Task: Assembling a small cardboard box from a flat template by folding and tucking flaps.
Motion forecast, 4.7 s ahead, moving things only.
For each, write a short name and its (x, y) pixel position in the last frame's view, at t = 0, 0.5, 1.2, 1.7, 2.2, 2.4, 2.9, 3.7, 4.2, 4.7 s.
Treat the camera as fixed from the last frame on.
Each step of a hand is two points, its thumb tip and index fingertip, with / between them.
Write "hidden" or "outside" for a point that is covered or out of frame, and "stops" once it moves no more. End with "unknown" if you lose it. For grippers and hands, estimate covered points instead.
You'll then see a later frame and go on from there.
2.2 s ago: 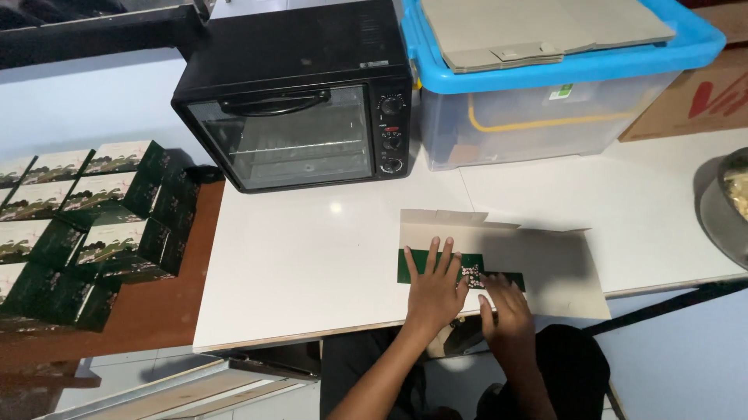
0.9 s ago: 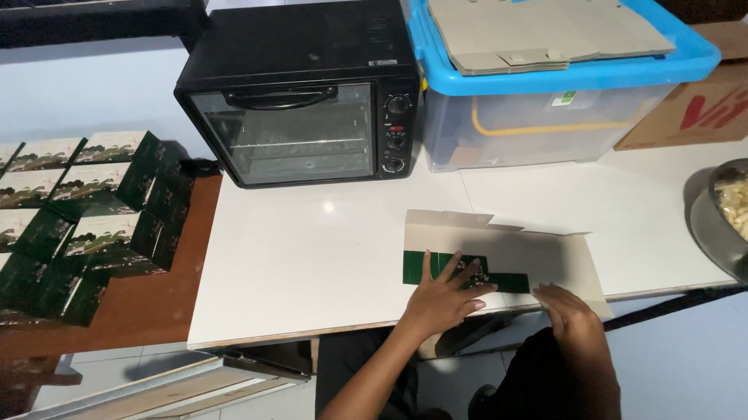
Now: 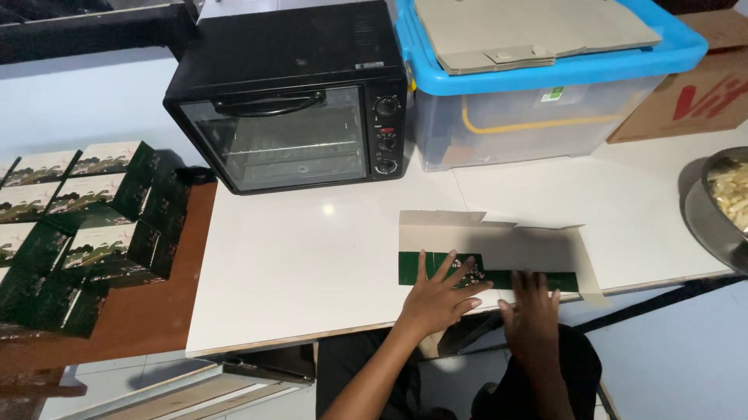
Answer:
green printed cardboard box template: (496, 257) (494, 255) (493, 254) (493, 254) (494, 253) (491, 252) (476, 263) (483, 274) (489, 274) (502, 271)
left hand: (478, 303)/(490, 285) (478, 302)/(490, 285) (480, 303)/(490, 285) (482, 302)/(492, 285) (484, 301)/(484, 287) (484, 303)/(485, 286) (420, 282)/(421, 255) (424, 332)/(439, 298) (438, 346)/(453, 310) (455, 328)/(457, 294)
right hand: (502, 305)/(520, 275) (508, 310)/(527, 276) (540, 271)/(566, 245) (525, 254)/(536, 234) (517, 255)/(535, 236) (508, 254)/(531, 232) (522, 258)/(529, 234) (443, 345)/(458, 305) (445, 367)/(450, 311) (475, 356)/(494, 317)

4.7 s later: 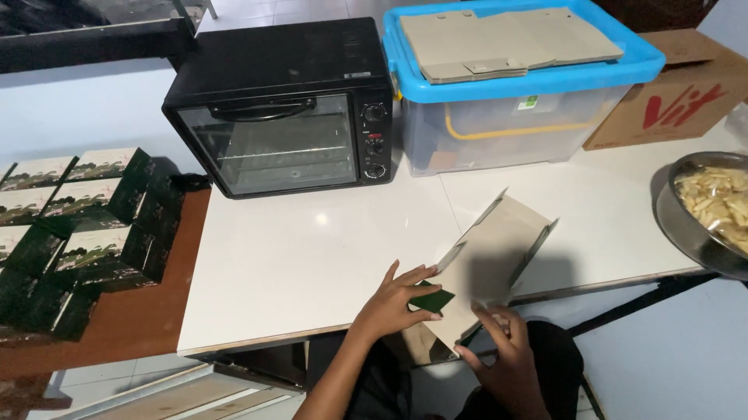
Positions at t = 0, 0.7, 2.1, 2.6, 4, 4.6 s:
green printed cardboard box template: (483, 266) (492, 252) (468, 274) (467, 273) (463, 261) (463, 269)
left hand: (438, 321)/(441, 289) (444, 261)/(443, 268) (419, 309)/(418, 289) (421, 312)/(420, 295) (453, 315)/(453, 295) (443, 315)/(450, 306)
right hand: (459, 348)/(475, 310) (515, 294)/(520, 275) (426, 332)/(437, 298) (430, 327)/(427, 310) (455, 341)/(453, 326) (451, 332)/(457, 317)

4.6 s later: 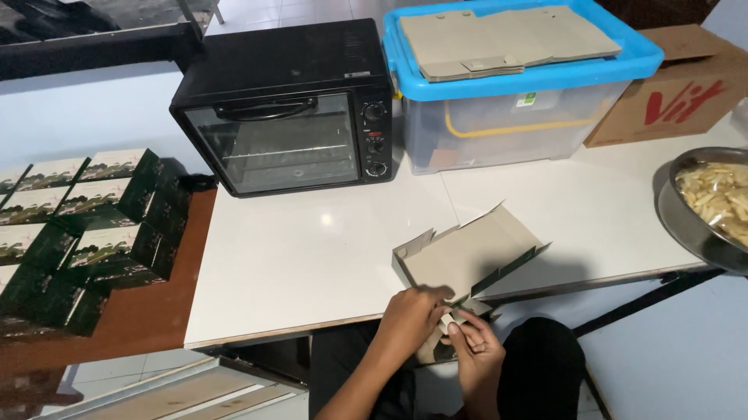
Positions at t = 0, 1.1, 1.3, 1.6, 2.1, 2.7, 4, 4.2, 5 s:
green printed cardboard box template: (463, 264) (454, 262) (453, 259) (453, 258) (454, 258) (452, 261) (435, 251) (432, 251) (422, 243)
left hand: (443, 308)/(450, 299) (432, 299)/(442, 296) (433, 298)/(442, 296) (431, 298)/(441, 296) (434, 301)/(442, 298) (435, 303)/(443, 303) (428, 302)/(443, 299) (433, 301)/(435, 280) (414, 310)/(431, 269)
right hand: (452, 326)/(458, 311) (443, 322)/(446, 312) (441, 320)/(445, 312) (441, 319)/(445, 312) (441, 319)/(444, 313) (437, 327)/(440, 310) (440, 312)/(449, 298) (437, 308)/(448, 289) (436, 315)/(448, 281)

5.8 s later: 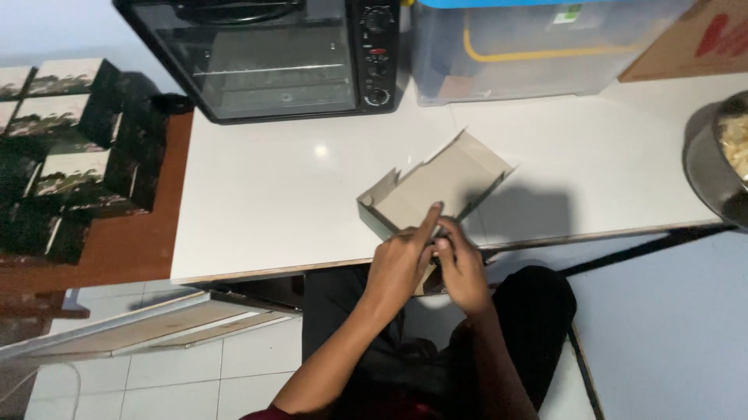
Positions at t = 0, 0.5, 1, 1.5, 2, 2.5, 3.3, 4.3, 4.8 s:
green printed cardboard box template: (432, 196) (399, 227) (417, 222) (463, 148) (475, 147) (494, 162) (489, 171) stops
left hand: (434, 254)/(437, 210) (382, 237)/(365, 206) (399, 228)/(376, 187) (429, 155)/(422, 110) (446, 167)/(446, 122) (449, 171)/(450, 156) (441, 165)/(444, 152) (443, 152)/(449, 159) (449, 154)/(450, 162)
right hand: (444, 237)/(440, 218) (441, 255)/(443, 243) (463, 247)/(473, 200) (494, 159)/(507, 126) (441, 141)/(446, 146) (461, 155)/(463, 156) (482, 150)/(480, 151) (450, 168)/(457, 168) (453, 169)/(460, 167)

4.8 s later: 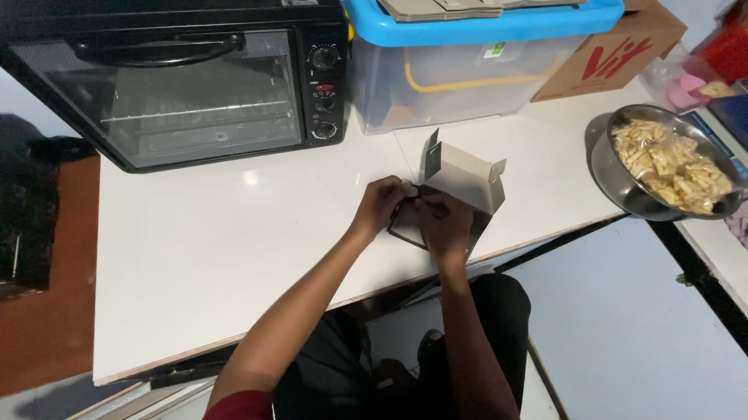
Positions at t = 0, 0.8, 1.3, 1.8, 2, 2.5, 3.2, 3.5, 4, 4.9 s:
green printed cardboard box template: (451, 198) (445, 203) (443, 205) (427, 212) (422, 228) (413, 226) (403, 245) (400, 250) (388, 270) (383, 271)
left hand: (406, 186)/(408, 194) (407, 192)/(404, 202) (406, 192)/(403, 195) (395, 202)/(398, 184) (381, 203)/(393, 183) (436, 249)/(425, 256) (424, 264)/(434, 268) (427, 275)/(424, 286) (427, 291)/(422, 294) (425, 287)/(426, 302)
right hand: (415, 202)/(421, 199) (418, 203)/(415, 195) (403, 205)/(403, 196) (428, 226)/(425, 216) (459, 251)/(481, 232) (420, 265)/(433, 252) (429, 275)/(441, 264) (436, 277)/(430, 274) (436, 288)/(422, 279) (429, 286)/(428, 290)

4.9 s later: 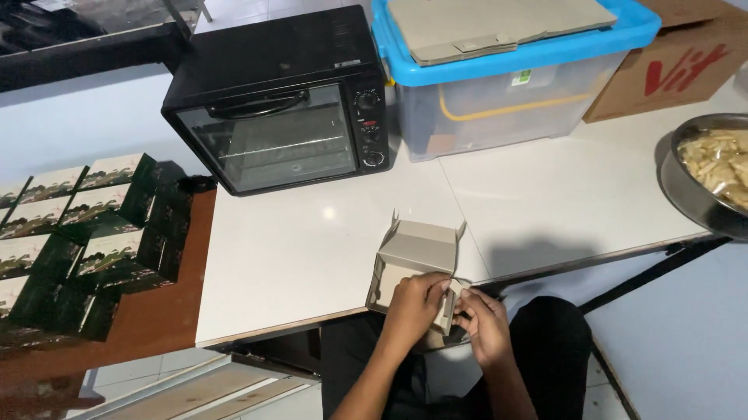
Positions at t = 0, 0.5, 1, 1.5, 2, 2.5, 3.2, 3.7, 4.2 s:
green printed cardboard box template: (414, 271) (414, 270) (413, 271) (416, 269) (404, 270) (415, 272) (436, 211) (443, 215) (441, 215)
left hand: (445, 282)/(447, 296) (440, 281)/(451, 276) (441, 283)/(452, 278) (447, 286)/(456, 281) (438, 289)/(449, 270) (450, 297)/(459, 265) (408, 184)/(388, 154) (414, 201)/(410, 170) (396, 190)/(402, 186)
right hand: (463, 293)/(462, 296) (457, 297)/(450, 301) (457, 297)/(453, 300) (458, 291)/(454, 295) (438, 297)/(443, 275) (451, 294)/(456, 261) (478, 223)/(489, 197) (410, 171)/(414, 158) (407, 185)/(412, 181)

